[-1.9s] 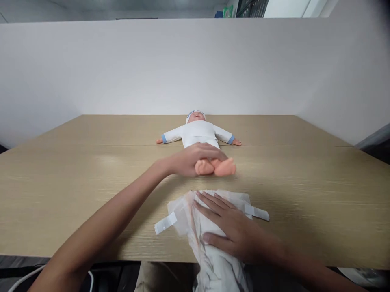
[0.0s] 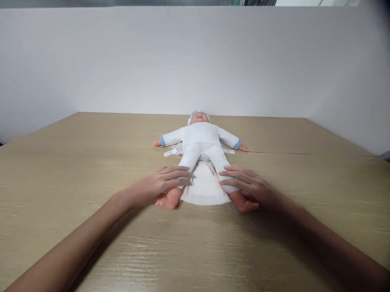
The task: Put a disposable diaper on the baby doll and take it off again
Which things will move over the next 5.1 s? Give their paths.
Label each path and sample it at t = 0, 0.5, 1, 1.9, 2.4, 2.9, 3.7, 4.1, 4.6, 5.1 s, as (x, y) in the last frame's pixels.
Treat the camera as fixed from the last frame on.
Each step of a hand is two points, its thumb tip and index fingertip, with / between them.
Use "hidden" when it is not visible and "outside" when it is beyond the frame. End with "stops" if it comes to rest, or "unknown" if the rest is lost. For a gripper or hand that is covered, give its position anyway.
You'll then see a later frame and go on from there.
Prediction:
baby doll in white outfit: (201, 140) (202, 142) (202, 142) (203, 154) stops
white disposable diaper: (204, 181) (204, 181) (207, 162) (202, 173) (203, 180) (201, 181) (202, 176) (200, 179) stops
left hand: (170, 194)/(196, 187) (185, 198)/(197, 181) (193, 154)/(190, 159) (182, 145)/(180, 144) (230, 169)/(225, 158) (225, 171)/(221, 154) (169, 166)/(164, 164) (171, 160)/(159, 169) (198, 146)/(188, 160) (195, 158)/(187, 162)
right hand: (235, 187)/(221, 186) (229, 200)/(219, 181) (225, 155)/(222, 161) (230, 166)/(233, 166) (237, 175)/(246, 182) (212, 153)/(220, 160) (217, 160)/(209, 158) (194, 159)/(202, 160) (193, 154)/(199, 150) (207, 164)/(204, 158)

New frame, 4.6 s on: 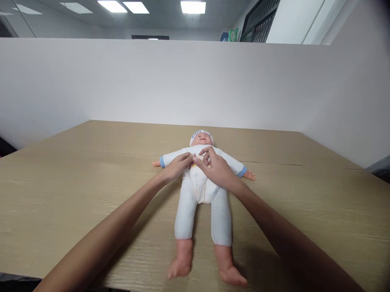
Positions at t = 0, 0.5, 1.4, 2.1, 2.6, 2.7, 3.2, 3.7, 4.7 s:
left hand: (200, 155)/(191, 166) (197, 164)/(190, 168) (197, 198)/(193, 200) (197, 198)/(192, 191) (200, 193)/(196, 192) (200, 189)/(199, 192) (193, 190)/(189, 187) (181, 163)/(176, 153) unknown
right hand: (195, 162)/(201, 158) (207, 170)/(205, 165) (212, 205)/(212, 205) (209, 202)/(214, 198) (212, 198)/(214, 200) (212, 197)/(214, 200) (218, 196)/(218, 196) (227, 164)/(230, 155) outside

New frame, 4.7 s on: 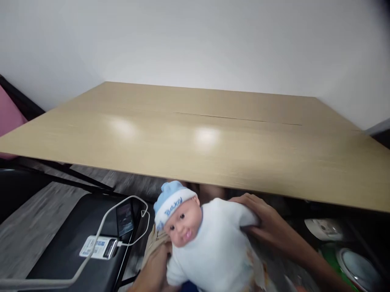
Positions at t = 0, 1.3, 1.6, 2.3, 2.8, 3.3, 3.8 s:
baby doll in white outfit: (218, 250) (208, 246) stops
white disposable diaper: (259, 272) (229, 252) (229, 252) (230, 256) (227, 254) (224, 260) (221, 260)

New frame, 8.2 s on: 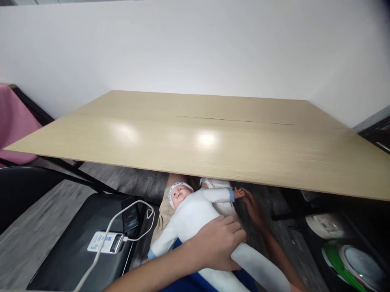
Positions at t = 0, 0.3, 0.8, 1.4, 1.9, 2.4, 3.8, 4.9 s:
baby doll in white outfit: (201, 227) (201, 226) (195, 228) (217, 234) (230, 214) (224, 187) (211, 117) (212, 111)
white disposable diaper: (214, 184) (214, 184) (214, 184) hidden hidden hidden hidden (218, 207)
left hand: (243, 269)/(240, 246) (243, 266)/(240, 246) (238, 256)/(234, 251) (221, 279)/(224, 269) (189, 193)/(194, 174) (187, 168)/(184, 159) (186, 113)/(182, 109) (211, 200)/(205, 203)

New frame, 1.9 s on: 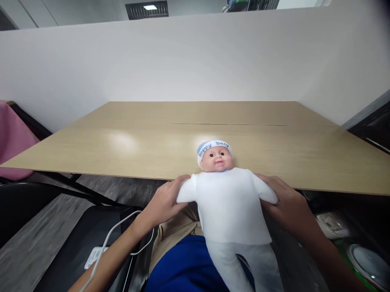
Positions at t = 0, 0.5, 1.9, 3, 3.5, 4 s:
baby doll in white outfit: (230, 219) (223, 192) (207, 122) (207, 117) stops
white disposable diaper: hidden hidden hidden (219, 212) (227, 239) (219, 203)
left hand: (188, 200)/(192, 180) (184, 175)/(181, 166) (182, 120)/(178, 116) (211, 205)/(206, 209) (225, 223)/(220, 226) (217, 206)/(213, 209)
right hand: (257, 194)/(251, 177) (255, 178)/(256, 172) (226, 120)/(227, 116) (228, 207)/(232, 204) (233, 222)/(227, 214) (223, 207)/(227, 206)

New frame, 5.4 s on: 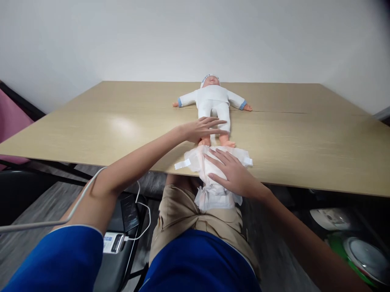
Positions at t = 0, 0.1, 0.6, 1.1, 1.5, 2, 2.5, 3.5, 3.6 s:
baby doll in white outfit: (213, 101) (213, 101) (212, 100) (212, 93) (216, 89) (216, 86) (217, 85) (217, 89) (217, 89)
white disposable diaper: (216, 177) (216, 176) (215, 174) (216, 168) (210, 142) (210, 130) stops
left hand: (199, 137)/(227, 133) (200, 138)/(229, 137) (223, 137)/(229, 135) (229, 104)/(235, 94) (227, 83)/(228, 74) (226, 79)/(227, 70) (227, 81)/(227, 73) (229, 93)/(231, 85) (228, 94)/(231, 85)
right hand: (209, 176)/(204, 156) (209, 175)/(204, 156) (210, 173)/(204, 153) (205, 153)/(201, 137) (202, 128)/(202, 116) (204, 114)/(204, 102) (209, 113)/(208, 114) (228, 103)/(235, 106) (229, 102)/(236, 106)

